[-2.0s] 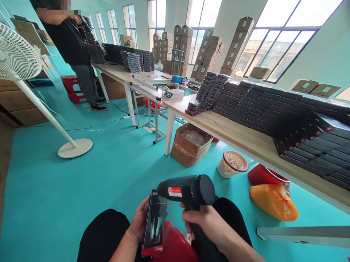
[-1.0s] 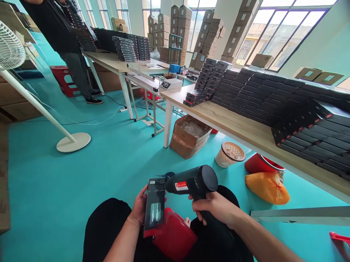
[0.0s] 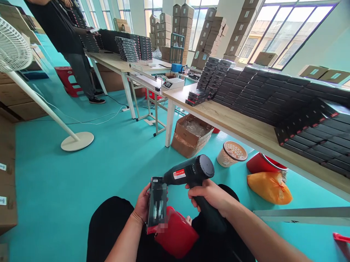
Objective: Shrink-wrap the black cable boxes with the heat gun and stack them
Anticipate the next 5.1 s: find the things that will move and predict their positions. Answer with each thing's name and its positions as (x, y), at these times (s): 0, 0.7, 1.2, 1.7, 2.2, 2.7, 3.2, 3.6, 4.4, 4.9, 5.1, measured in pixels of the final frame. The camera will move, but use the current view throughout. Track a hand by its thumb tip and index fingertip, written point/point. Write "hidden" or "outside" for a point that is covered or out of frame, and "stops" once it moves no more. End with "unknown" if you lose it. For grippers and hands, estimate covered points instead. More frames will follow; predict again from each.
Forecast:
black heat gun: (194, 172) (198, 210) (199, 194) (191, 191) (199, 187) (212, 201) (208, 201) (195, 183) (201, 179) (202, 180) (191, 178)
black cable box: (157, 205) (155, 199) (150, 194) (145, 191) (149, 193) (151, 193) (154, 195) (160, 188) (160, 187) (158, 191) (157, 200)
right hand: (187, 192)/(186, 188) (207, 242)/(202, 236) (188, 218)/(194, 233) (187, 212)/(189, 219) (192, 205)/(189, 203) (211, 222)/(203, 220) (206, 223)/(200, 222) (190, 205)/(188, 201) (198, 199)/(196, 197) (198, 199)/(195, 197) (189, 200)/(186, 197)

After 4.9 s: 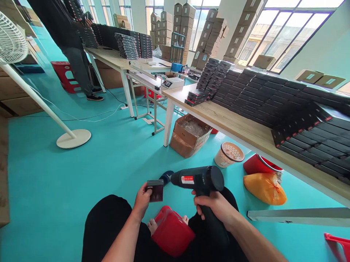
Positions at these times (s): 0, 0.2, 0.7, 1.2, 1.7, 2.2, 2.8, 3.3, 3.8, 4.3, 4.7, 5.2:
black heat gun: (200, 180) (189, 178) (190, 185) (192, 176) (195, 182) (197, 179) (203, 178) (183, 201) (182, 192) (193, 201) (190, 198) (187, 195)
black cable box: (155, 191) (154, 200) (150, 201) (153, 201) (155, 191) (161, 189) (160, 189) (148, 204) (149, 202) (140, 193) (140, 193) (136, 189)
left hand: (154, 190)/(154, 184) (150, 189)/(152, 187) (146, 179)/(159, 184) (150, 183)/(159, 184) (162, 189)/(159, 185) (160, 191)/(160, 185) (157, 191)/(158, 186) (148, 184)/(156, 182) (147, 180)/(157, 182) (135, 187)/(146, 185) (132, 187)/(144, 183) (131, 184)/(139, 181)
right hand: (196, 199)/(193, 197) (187, 199)/(184, 197) (188, 210)/(186, 207) (188, 195)/(186, 193) (198, 202)/(193, 199) (191, 205)/(188, 198) (197, 200)/(194, 198) (192, 232)/(190, 229) (187, 217)/(182, 213) (193, 225)/(195, 238) (187, 222)/(191, 235) (185, 216)/(185, 223)

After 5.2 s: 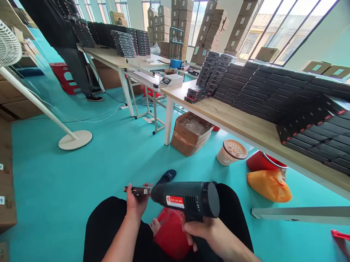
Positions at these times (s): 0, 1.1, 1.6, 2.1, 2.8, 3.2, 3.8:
black heat gun: (190, 199) (203, 227) (196, 207) (201, 185) (200, 184) (192, 186) (185, 179)
black cable box: (138, 191) (150, 207) (150, 201) (155, 188) (155, 188) (150, 188) (149, 208)
left hand: (134, 185)/(142, 182) (146, 182)/(158, 186) (149, 185)/(156, 183) (158, 192)/(155, 187) (156, 190)/(152, 185) (154, 190)/(150, 185) (146, 188)/(149, 189)
right hand: (188, 222)/(188, 229) outside/(213, 257) (201, 236)/(195, 229) (194, 206)/(189, 203) (192, 204)/(190, 201) (187, 203)/(185, 200) (182, 198)/(179, 194)

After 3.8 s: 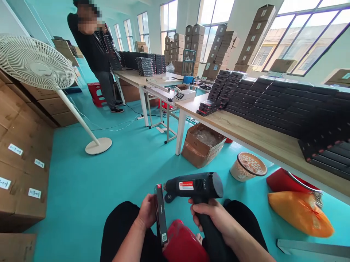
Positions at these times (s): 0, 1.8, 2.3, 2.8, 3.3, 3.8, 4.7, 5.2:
black heat gun: (198, 186) (214, 224) (208, 224) (202, 223) (196, 222) (216, 199) (208, 198) (208, 193)
black cable box: (161, 213) (161, 201) (157, 198) (159, 207) (158, 207) (168, 191) (167, 194) (171, 196)
left hand: (159, 193)/(162, 194) (154, 192)/(157, 185) (150, 195)/(152, 189) (156, 192)/(161, 189) (155, 190)/(165, 185) (166, 194)/(164, 188) (165, 198)/(168, 191) (166, 200)/(169, 192)
right hand: (195, 205)/(192, 202) (216, 254)/(210, 251) unknown

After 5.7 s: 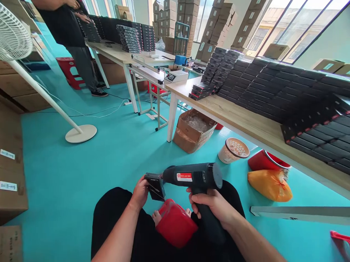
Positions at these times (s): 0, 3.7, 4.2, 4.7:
black heat gun: (197, 177) hidden hidden (228, 185)
black cable box: hidden (191, 74) (165, 147) (176, 186)
left hand: (151, 183)/(154, 178) (194, 83)/(189, 82) (170, 148)/(164, 142) (175, 188)/(175, 186)

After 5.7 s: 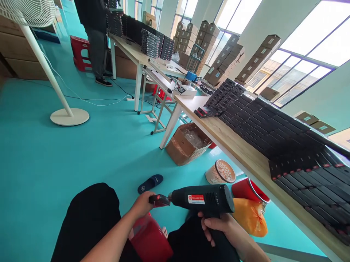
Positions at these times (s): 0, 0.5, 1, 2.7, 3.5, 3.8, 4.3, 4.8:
black heat gun: (207, 199) (218, 206) (206, 219) (194, 216) (194, 196) (199, 208) (209, 201) (198, 197)
black cable box: (155, 200) (152, 200) (143, 197) (144, 196) (149, 206) (148, 194) (151, 203) (151, 207)
right hand: (203, 219)/(199, 217) (219, 222)/(208, 220) (210, 244)/(196, 242) (186, 244)/(184, 246) (187, 215)/(181, 211) (189, 233)/(184, 230) (203, 212)/(195, 210) (192, 213)/(184, 209)

